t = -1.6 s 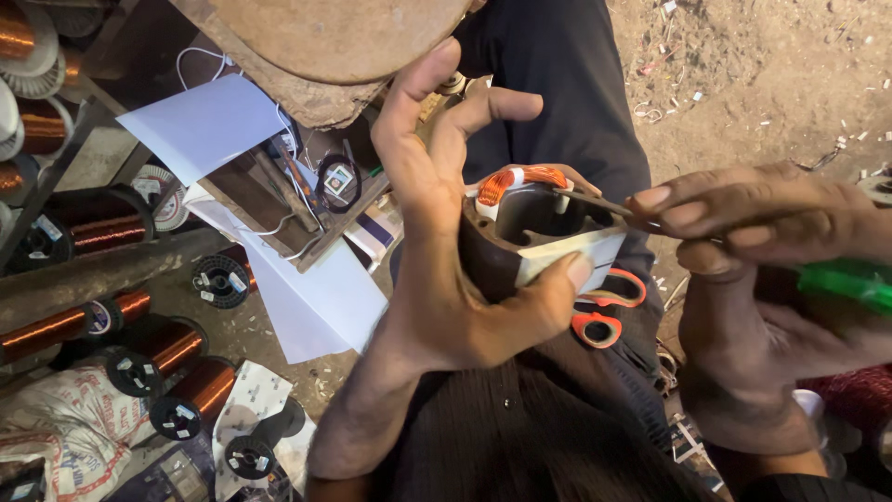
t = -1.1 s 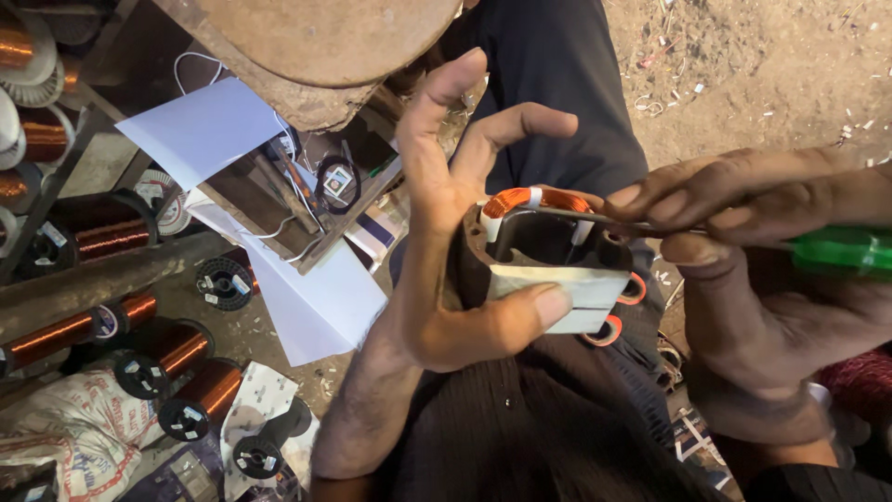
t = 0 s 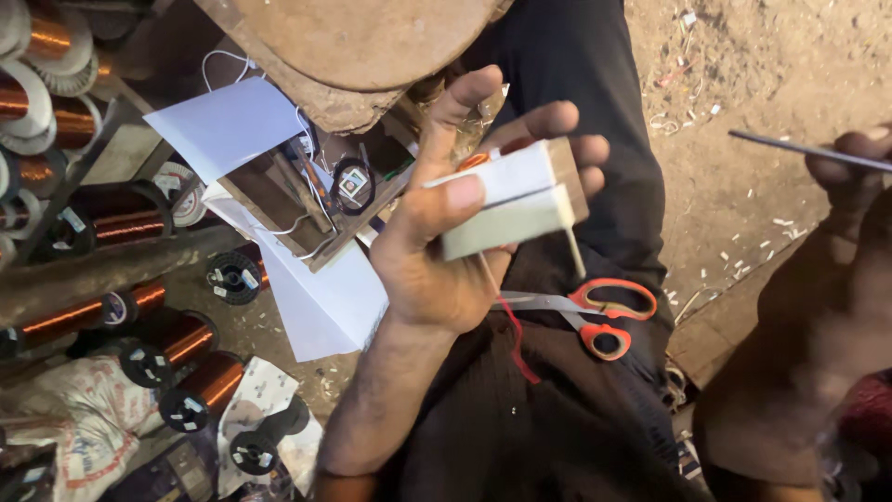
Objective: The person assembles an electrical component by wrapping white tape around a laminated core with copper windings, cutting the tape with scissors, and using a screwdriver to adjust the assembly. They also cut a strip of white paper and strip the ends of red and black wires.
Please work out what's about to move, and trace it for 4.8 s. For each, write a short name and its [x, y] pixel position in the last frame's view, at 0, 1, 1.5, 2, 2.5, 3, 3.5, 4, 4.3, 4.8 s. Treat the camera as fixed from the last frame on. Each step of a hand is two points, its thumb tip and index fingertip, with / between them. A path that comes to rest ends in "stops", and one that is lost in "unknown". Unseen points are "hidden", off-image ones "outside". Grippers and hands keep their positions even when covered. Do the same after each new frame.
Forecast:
laminated stator core with copper winding and lead wires: [505, 199] [537, 210] [513, 215] [502, 200] [493, 165] [492, 154] [521, 161] [504, 156] [501, 155] [457, 139]
green-handled screwdriver: [836, 155] [780, 341] [783, 288] [689, 393] [726, 329] [583, 303] [663, 133] [653, 144] [641, 139] [727, 114]
left hand: [468, 197]/[492, 83] [557, 222]/[491, 106] [496, 228]/[460, 88] [480, 211]/[452, 90] [423, 159]/[454, 125] [440, 164]/[457, 146] [540, 193]/[487, 185] [521, 180]/[465, 169] [518, 172]/[458, 167] [374, 132]/[408, 137]
right hand: [883, 187]/[848, 170] [662, 280]/[700, 286] [662, 270]/[713, 271] [585, 328]/[626, 307] [614, 300]/[602, 284] [540, 286]/[509, 216] [587, 169]/[590, 155] [550, 171]/[565, 163] [529, 162]/[547, 140] [686, 112]/[659, 117]

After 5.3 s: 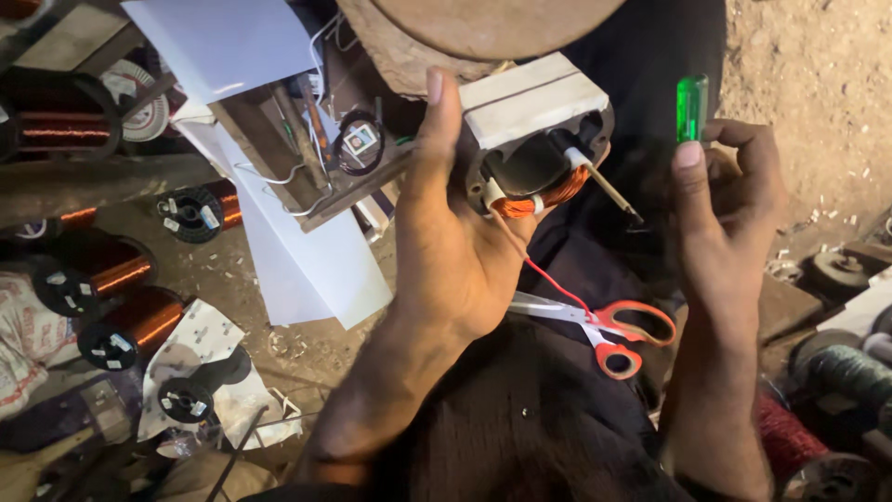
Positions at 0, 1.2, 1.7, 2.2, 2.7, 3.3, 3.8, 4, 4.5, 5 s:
laminated stator core with copper winding and lead wires: [534, 134] [511, 3] [492, 15] [479, 6] [662, 160] [688, 245] [598, 43] [563, 12] [560, 9] [550, 26]
green-handled screwdriver: [690, 125] outside stops
left hand: [422, 95]/[513, 78] [489, 46]/outside [463, 60]/[451, 33] [452, 49]/[437, 33] [626, 223]/[655, 63] [688, 316]/[733, 203] [559, 110]/[552, 69] [515, 60]/[519, 23] [506, 41]/[435, 39] [535, 71]/[440, 50]
right hand: [687, 149]/[697, 152] [528, 62]/[548, 30] [501, 68]/[534, 36] [494, 57]/[528, 28] [686, 180]/[651, 135] [688, 220]/[657, 171] [595, 100]/[632, 71] [564, 74]/[593, 39] [578, 60]/[594, 37] [552, 86]/[582, 57]

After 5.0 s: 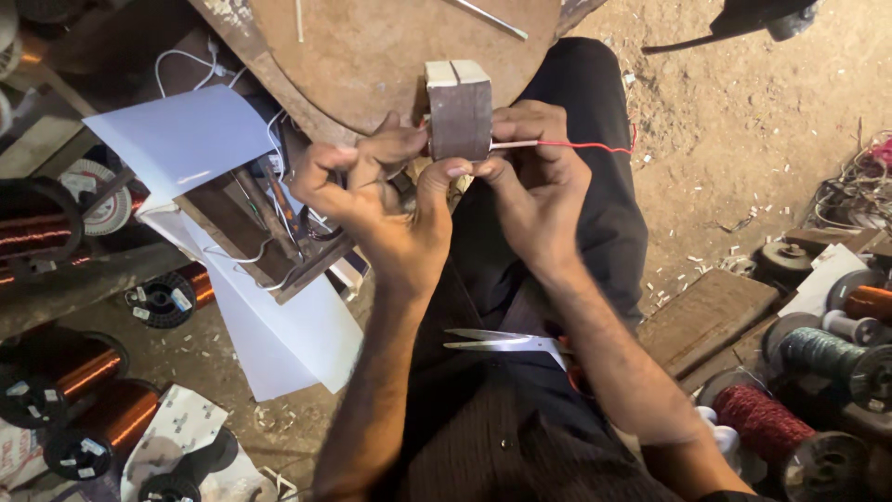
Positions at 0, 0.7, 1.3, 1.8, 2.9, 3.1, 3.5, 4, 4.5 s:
laminated stator core with copper winding and lead wires: [459, 112] [436, 70] [438, 63] [433, 70] [439, 118] [437, 116] [383, 179] [391, 219] [509, 298]
left hand: [453, 151]/[363, 152] [448, 117]/[353, 78] [426, 114]/[321, 99] [421, 116]/[349, 133] [440, 154]/[356, 170] [435, 158]/[360, 169] [334, 220]/[320, 190] [291, 233]/[312, 190] [549, 355]/[451, 312]
right hand: [473, 156]/[494, 130] [436, 146]/[461, 90] [455, 118]/[469, 87] [446, 125]/[468, 108] [452, 148]/[474, 133] [453, 149]/[478, 133] [427, 250]/[417, 239] [551, 321]/[570, 271] [540, 295]/[559, 236]

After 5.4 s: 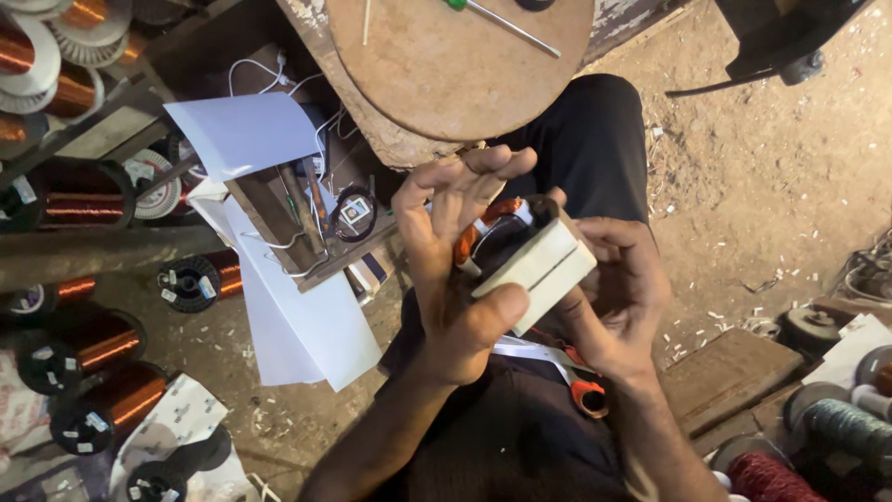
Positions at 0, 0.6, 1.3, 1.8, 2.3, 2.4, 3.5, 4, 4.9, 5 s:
laminated stator core with copper winding and lead wires: [527, 262] [523, 247] [513, 259] [487, 239] [479, 239] [481, 232] [433, 49] [434, 38] [434, 51] [438, 52]
left hand: [514, 289]/[457, 173] [462, 247]/[503, 186] [478, 247]/[496, 198] [469, 237]/[473, 181] [460, 244]/[474, 178] [473, 258]/[473, 175] [407, 43]/[360, 3] [429, 107]/[336, 30] [476, 88]/outside [475, 80]/outside
right hand: [559, 281]/[587, 230] [557, 252]/[569, 208] [544, 256]/[546, 221] [573, 249]/[561, 227] [578, 244]/[569, 238] [586, 236]/[576, 226] [536, 96]/[520, 86] [736, 92]/[712, 106] [592, 87]/[596, 58] [590, 84]/[597, 55]

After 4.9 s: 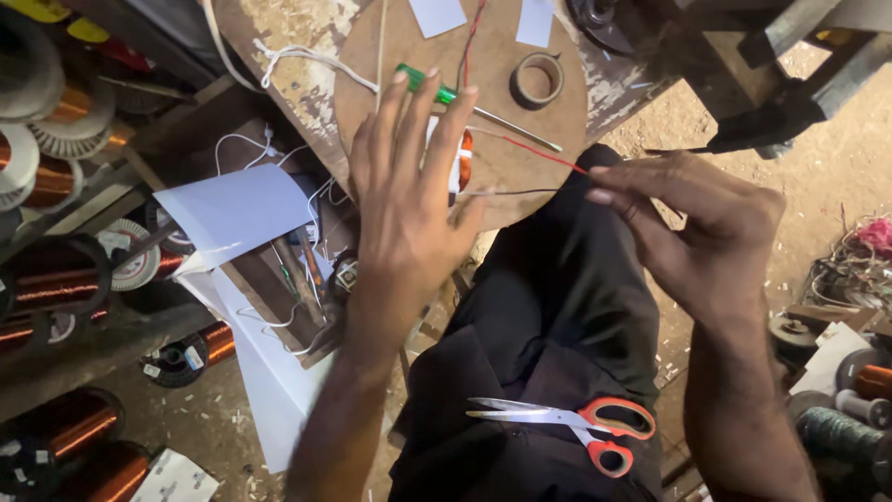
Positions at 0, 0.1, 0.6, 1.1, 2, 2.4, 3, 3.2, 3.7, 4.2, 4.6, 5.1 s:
laminated stator core with copper winding and lead wires: [446, 159] [451, 162] [462, 163] [453, 159] [460, 171] [469, 164] [465, 163] [468, 164] [467, 161] stops
left hand: [488, 188]/[465, 81] [486, 179]/[479, 64] [490, 181]/[492, 140] [478, 167]/[482, 95] [452, 208]/[430, 155] [452, 198]/[441, 171] [443, 206]/[452, 180] [452, 209]/[461, 184] [461, 200]/[456, 179] [452, 202]/[468, 166] [451, 185]/[448, 163] [449, 191]/[451, 174]
right hand: [606, 195]/[611, 173] [607, 199]/[615, 177] [610, 230]/[617, 217] [613, 232]/[692, 152] [507, 204]/[518, 171] [510, 194]/[511, 168] [507, 199]/[502, 178] [511, 198]/[502, 177] [501, 186]/[509, 171] [492, 193]/[501, 173] [500, 198]/[495, 175] [509, 210]/[519, 173]

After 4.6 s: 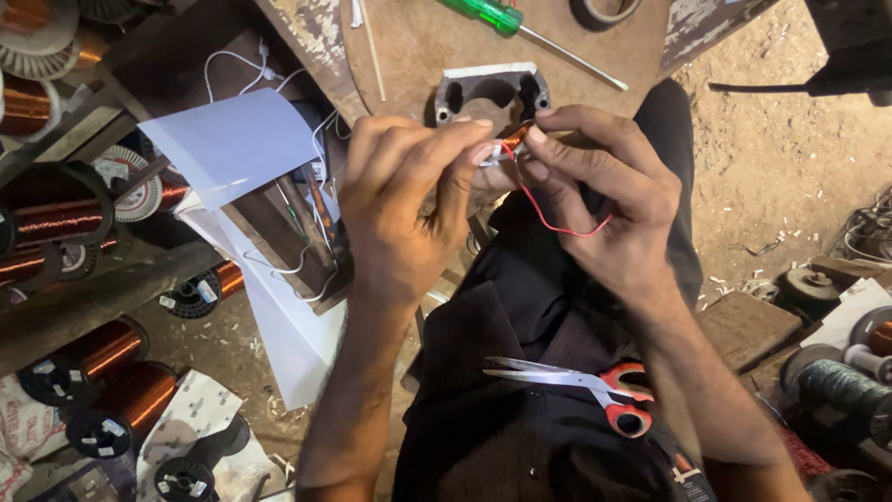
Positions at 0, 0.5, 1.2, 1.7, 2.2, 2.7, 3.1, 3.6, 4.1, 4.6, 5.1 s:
left hand: [479, 145]/[479, 118] [476, 153]/[481, 133] [481, 154]/[477, 131] [448, 148]/[460, 135] [440, 141]/[451, 128] [439, 143]/[451, 126] [450, 143]/[463, 126] [482, 143]/[484, 108] [484, 173]/[509, 120] [497, 160]/[498, 128] [456, 164]/[496, 132]
right hand: [534, 162]/[534, 134] [545, 178]/[565, 133] [504, 289]/[501, 258] [577, 138]/[586, 117] [544, 123]/[548, 123] [558, 114]/[556, 124] [549, 116]/[551, 119] [522, 145]/[527, 121] [521, 158]/[524, 117] [522, 172]/[523, 119] [512, 165]/[525, 123]

